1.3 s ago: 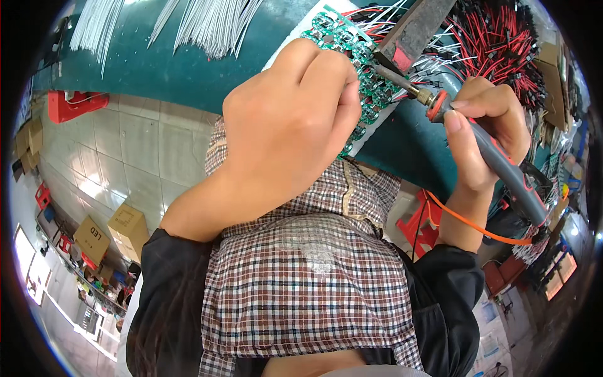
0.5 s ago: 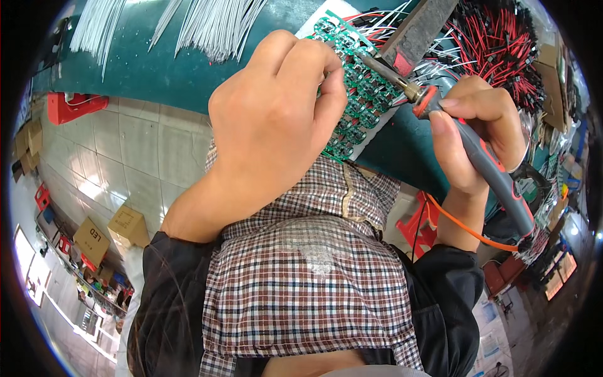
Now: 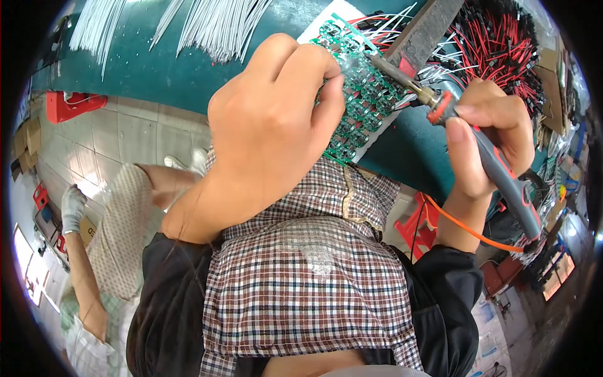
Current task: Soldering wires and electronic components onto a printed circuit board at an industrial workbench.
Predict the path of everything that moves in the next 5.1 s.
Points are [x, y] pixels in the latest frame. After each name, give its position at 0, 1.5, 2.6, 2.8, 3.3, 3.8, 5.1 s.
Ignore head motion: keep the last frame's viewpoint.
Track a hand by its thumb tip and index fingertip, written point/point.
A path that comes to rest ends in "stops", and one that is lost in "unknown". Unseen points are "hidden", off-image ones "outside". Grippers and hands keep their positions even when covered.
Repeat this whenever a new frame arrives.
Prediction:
gray and orange soldering iron: [474, 134] [464, 164] [424, 189] [415, 185] [413, 206] [405, 207] [390, 186]
thin silver solder wire: hidden [313, 113] [317, 121] [317, 122] [305, 135] [309, 137] [292, 125]
left hand: [325, 79]/[328, 77] [300, 112]/[304, 112] [291, 132]/[297, 130] [295, 129]/[297, 128] [285, 146]/[286, 144] [291, 147]/[288, 147] [274, 136]/[272, 136]
right hand: [439, 120]/[464, 115] [432, 139]/[456, 137] [389, 171]/[413, 164] [379, 169]/[403, 162] [380, 188]/[400, 179] [373, 190]/[394, 185] [350, 173]/[375, 166]

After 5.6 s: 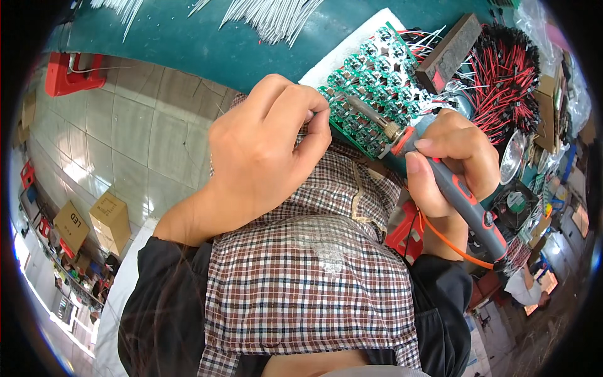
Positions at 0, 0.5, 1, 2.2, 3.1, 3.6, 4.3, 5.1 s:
gray and orange soldering iron: [435, 169] [454, 164] [450, 145] [480, 129] [497, 118] [450, 139] [442, 134] [425, 149]
thin silver solder wire: [333, 105] [331, 102] [350, 82] [360, 68] [365, 52] [366, 44] [371, 44] [355, 57]
left hand: [314, 117]/[317, 115] [315, 111]/[317, 110] [328, 97]/[330, 97] [340, 73]/[344, 69] [351, 57]/[353, 51] [351, 49]/[349, 45] [354, 51]/[355, 46] [339, 62]/[340, 56]
right hand: [400, 155]/[425, 145] [420, 148]/[442, 140] [418, 131]/[436, 120] [448, 114]/[468, 110] [464, 107]/[491, 100] [420, 112]/[454, 120] [415, 106]/[446, 112] [395, 126]/[431, 126]

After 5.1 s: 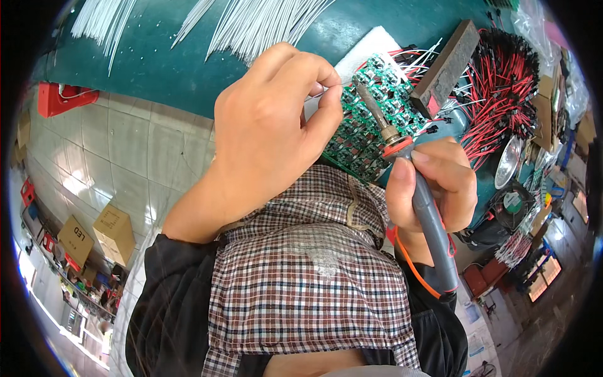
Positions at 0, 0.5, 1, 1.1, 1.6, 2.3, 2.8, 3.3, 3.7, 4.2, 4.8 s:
gray and orange soldering iron: [416, 180] [417, 198] [394, 202] [394, 201] [387, 219] [383, 233] [365, 229] [382, 239] [375, 234] [379, 237] [392, 222]
thin silver solder wire: [345, 84] [334, 95] [335, 101] [336, 104] [319, 122] [310, 131] [312, 132] [320, 145] [324, 143] [325, 148] [340, 133]
left hand: [328, 89]/[329, 84] [319, 105]/[320, 101] [315, 105]/[317, 103] [316, 106]/[318, 101] [304, 127]/[300, 127] [297, 136]/[293, 134] [296, 137]/[295, 134] [305, 151]/[301, 154] [310, 149]/[305, 151] [315, 154]/[310, 152] [321, 134]/[320, 135]
right hand: [386, 156]/[422, 158] [387, 175]/[425, 177] [364, 178]/[397, 181] [364, 176]/[395, 179] [359, 195]/[388, 199] [356, 209]/[385, 215] [339, 203]/[364, 209] [358, 216]/[385, 222] [354, 211]/[376, 216] [356, 212]/[382, 219] [367, 194]/[395, 202]

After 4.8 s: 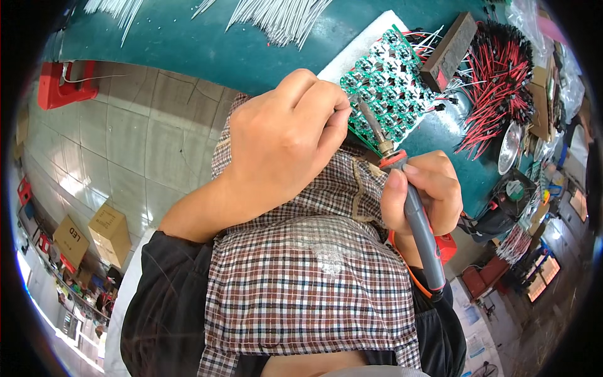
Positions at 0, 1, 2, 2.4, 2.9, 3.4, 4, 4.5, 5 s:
gray and orange soldering iron: [410, 192] [427, 176] [442, 159] [462, 153] [457, 141] [459, 139] [460, 154] [464, 156] [454, 142]
thin silver solder wire: [353, 107] [368, 90] [381, 74] [379, 68] hidden hidden hidden hidden [377, 76]
left hand: [334, 109]/[334, 107] [346, 91]/[351, 88] [363, 79]/[364, 74] [361, 71]/[371, 65] [374, 61]/[378, 57] [375, 66]/[382, 61] [385, 75]/[391, 71] [385, 78]/[392, 74] [354, 80]/[364, 75]
right hand: [382, 167]/[412, 171] [404, 147]/[429, 154] [421, 131]/[443, 141] [437, 129]/[462, 133] [434, 118]/[457, 121] [435, 118]/[460, 119] [442, 128]/[461, 134] [445, 132]/[465, 139] [430, 118]/[455, 123]

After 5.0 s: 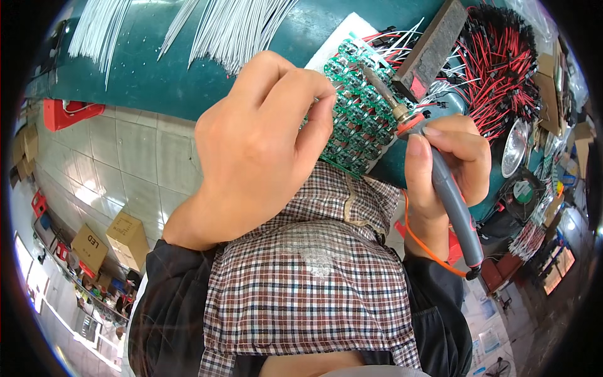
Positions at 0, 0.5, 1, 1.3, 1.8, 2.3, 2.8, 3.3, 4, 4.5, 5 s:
gray and orange soldering iron: [434, 157] [449, 196] [426, 190] [430, 187] [410, 206] [410, 209] [391, 222] [393, 233] [373, 234] [388, 241] [384, 239]
thin silver solder wire: [339, 92] [348, 98] [355, 104] [350, 109] [341, 118] [335, 127] [330, 135] [323, 147] [322, 151] [332, 158] [338, 162]
left hand: [316, 99]/[323, 94] [339, 115]/[348, 111] [335, 113]/[339, 111] [337, 114]/[341, 111] [323, 129]/[324, 128] [324, 131]/[328, 127] [314, 142]/[313, 140] [305, 150]/[309, 147] [308, 157]/[306, 155] [314, 161]/[315, 161] [327, 165]/[323, 164]
right hand: [407, 131]/[435, 137] [423, 170]/[453, 173] [399, 162]/[425, 166] [402, 162]/[429, 165] [381, 183]/[411, 184] [382, 186]/[412, 190] [363, 199]/[391, 203] [367, 211]/[394, 215] [349, 209]/[371, 217] [366, 217]/[388, 223] [363, 216]/[383, 223]

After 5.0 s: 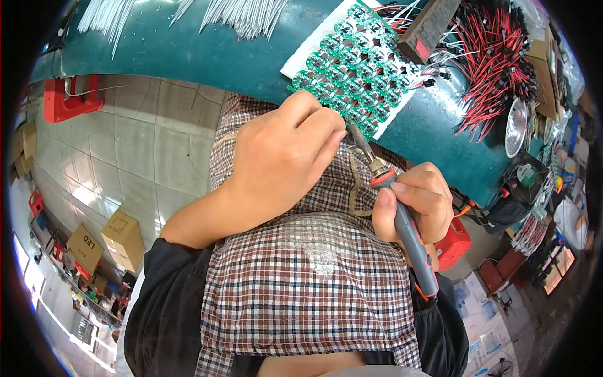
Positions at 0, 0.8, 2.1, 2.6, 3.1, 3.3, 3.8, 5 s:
gray and orange soldering iron: [399, 209] [417, 193] [444, 171] [444, 158] [459, 155] [460, 147] [462, 136] [472, 156]
thin silver solder wire: [348, 130] [357, 111] hidden hidden hidden hidden hidden hidden
left hand: [336, 135]/[332, 132] [338, 117]/[342, 113] [358, 97]/[355, 94] [362, 81]/[363, 77] [363, 79]/[371, 75] [368, 70]/[373, 66] [374, 67]/[376, 62] [376, 85]/[385, 81]
right hand: [375, 187]/[398, 189] [391, 167]/[416, 171] [418, 145]/[443, 149] [425, 129]/[444, 137] [435, 128]/[457, 133] [436, 121]/[461, 126] [438, 112]/[460, 116] [449, 131]/[470, 135]

